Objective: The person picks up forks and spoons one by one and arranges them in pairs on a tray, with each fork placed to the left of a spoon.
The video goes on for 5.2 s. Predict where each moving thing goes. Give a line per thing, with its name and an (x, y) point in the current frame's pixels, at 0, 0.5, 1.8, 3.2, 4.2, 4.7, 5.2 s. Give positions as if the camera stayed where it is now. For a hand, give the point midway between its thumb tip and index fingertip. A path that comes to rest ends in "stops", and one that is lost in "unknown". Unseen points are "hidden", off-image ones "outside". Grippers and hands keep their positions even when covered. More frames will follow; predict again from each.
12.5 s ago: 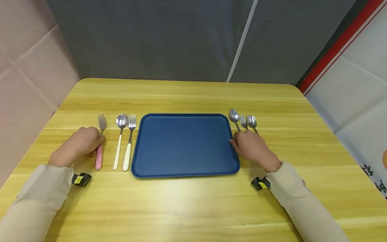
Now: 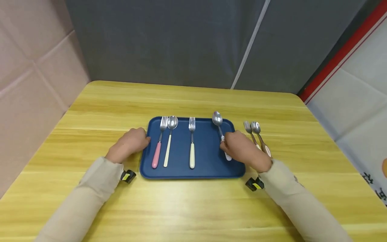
spoon with patterned white handle: (223, 136) (209, 140) (204, 142) stops
right hand: (227, 146) (212, 151) (205, 153) (254, 147) (257, 150) (255, 149) (253, 147)

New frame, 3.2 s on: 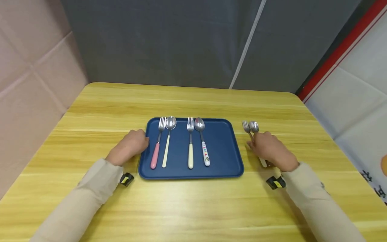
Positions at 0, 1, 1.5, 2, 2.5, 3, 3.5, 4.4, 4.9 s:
small cream-handled fork: (255, 143) (253, 144) (252, 144) (250, 142) (243, 138) (230, 141) (225, 143) stops
right hand: (253, 147) (256, 149) (254, 149) (251, 147) (244, 144) (232, 146) (228, 150) (226, 152) (236, 149)

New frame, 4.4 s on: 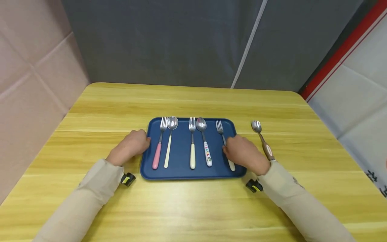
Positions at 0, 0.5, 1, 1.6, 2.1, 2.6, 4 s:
brown-handled spoon: (265, 143) (265, 143) (265, 143) (265, 143) (264, 143) (256, 138) (234, 142)
right hand: (228, 152) (238, 149) (255, 148) (267, 147) (267, 150) (258, 143) (236, 147)

